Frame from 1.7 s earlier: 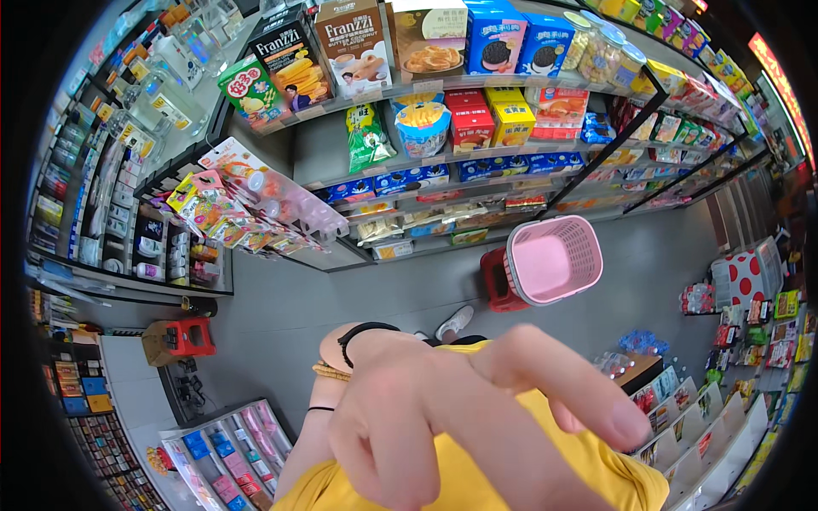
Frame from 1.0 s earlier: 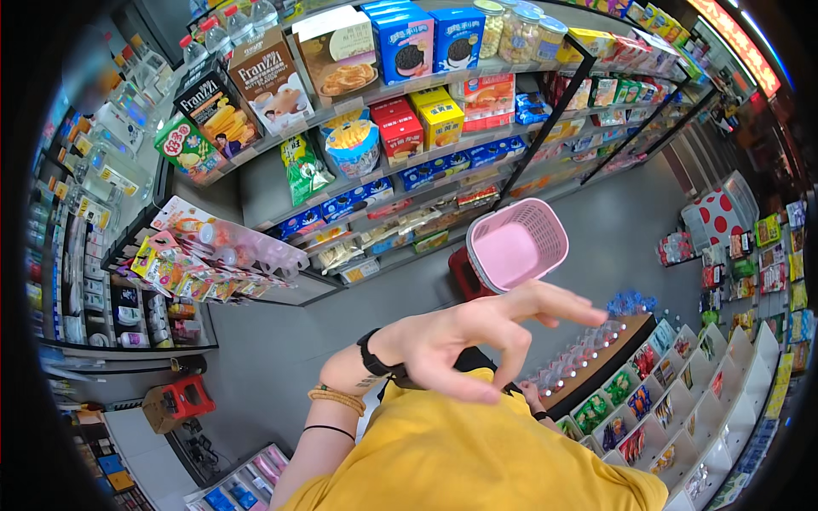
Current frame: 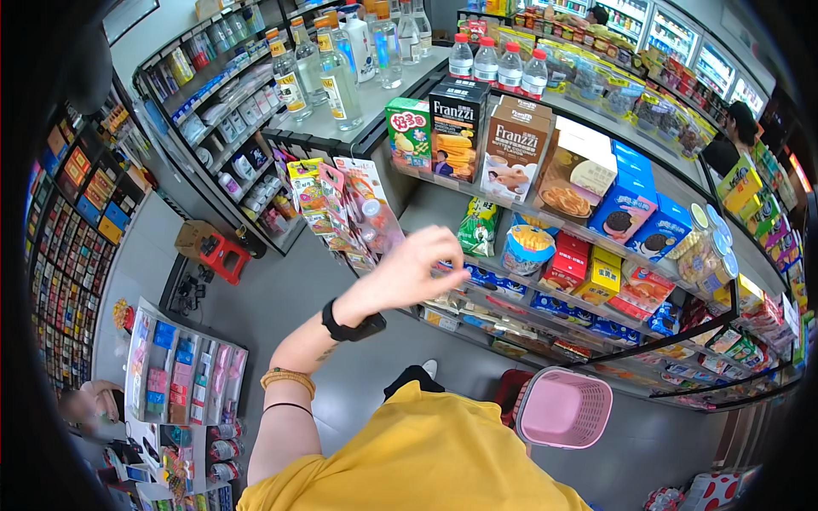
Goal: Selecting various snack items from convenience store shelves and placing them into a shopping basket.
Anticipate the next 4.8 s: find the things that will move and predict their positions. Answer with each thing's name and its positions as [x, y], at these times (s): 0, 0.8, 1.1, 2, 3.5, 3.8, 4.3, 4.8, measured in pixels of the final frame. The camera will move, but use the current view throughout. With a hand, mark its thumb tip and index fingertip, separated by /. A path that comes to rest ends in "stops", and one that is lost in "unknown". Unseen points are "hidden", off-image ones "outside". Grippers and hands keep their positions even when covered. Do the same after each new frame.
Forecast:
small green snack box: [408, 134] [412, 137] [411, 135] [454, 304] [544, 417] [543, 410] stops
left hand: [463, 274]/[453, 267] [401, 132]/[422, 98] [402, 124]/[420, 97] [453, 304]/[480, 273] [380, 356]/[374, 354] [391, 348]/[387, 345] [356, 386]/[351, 390] [370, 364]/[364, 364]
right hand: [506, 443]/[508, 444] [502, 437]/[504, 437] [501, 434]/[503, 434] [501, 388]/[504, 383] [547, 418]/[560, 423] [542, 411]/[556, 413] [537, 410]/[545, 413] [527, 413]/[542, 410]

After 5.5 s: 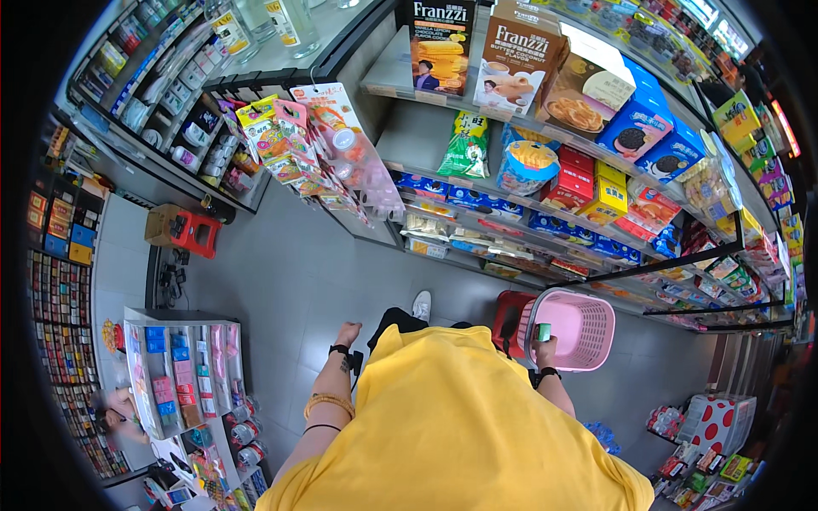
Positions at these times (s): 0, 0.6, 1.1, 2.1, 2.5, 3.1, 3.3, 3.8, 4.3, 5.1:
left hand: [361, 324]/[356, 326] [364, 321]/[361, 323] [364, 317]/[362, 321] [375, 317]/[374, 321] [392, 318]/[395, 322] [386, 306]/[382, 308] [384, 311]/[381, 316] [391, 329]/[387, 333] [400, 324]/[395, 326] [401, 333]/[396, 337]

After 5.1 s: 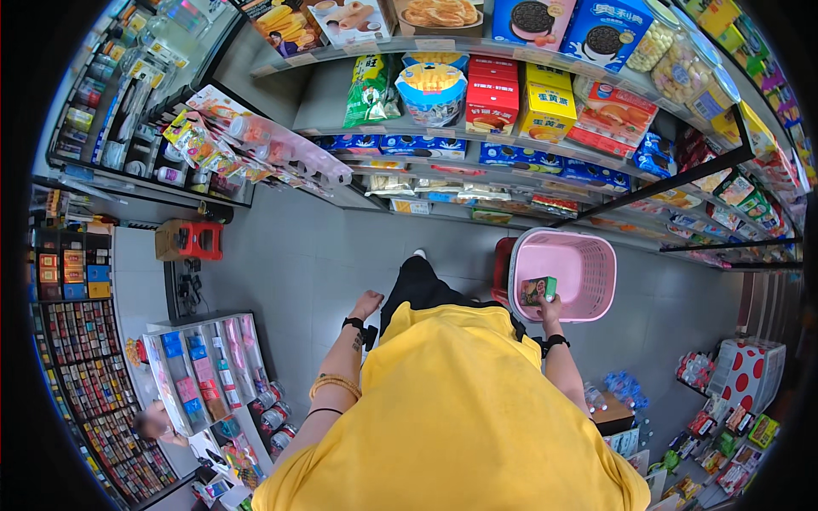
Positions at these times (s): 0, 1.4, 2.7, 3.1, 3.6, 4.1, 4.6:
small green snack box: [538, 290] [541, 295] [527, 275] [530, 274] [530, 268] stops
left hand: [383, 297]/[380, 301] [383, 299]/[382, 305] [350, 355]/[347, 358] [348, 361]/[345, 364] [351, 331]/[347, 332] [332, 165]/[326, 147] [245, 19]/outside
right hand: [537, 297]/[545, 294] [539, 299]/[548, 297] [527, 272]/[538, 267] [535, 270]/[546, 259] [530, 273]/[539, 268] [527, 282]/[527, 278] [537, 301]/[539, 292]

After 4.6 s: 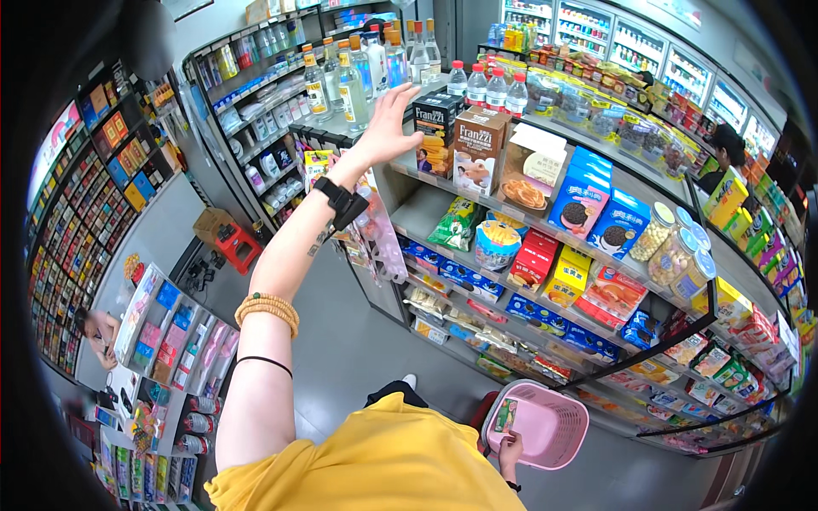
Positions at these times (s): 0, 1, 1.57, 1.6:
left hand: [419, 132]/[418, 90] [436, 135]/[433, 90] [438, 135]/[439, 101] [436, 137]/[440, 104]
right hand: [506, 439]/[510, 433] [470, 475]/[477, 473] [455, 479]/[458, 479] [454, 480]/[457, 481]

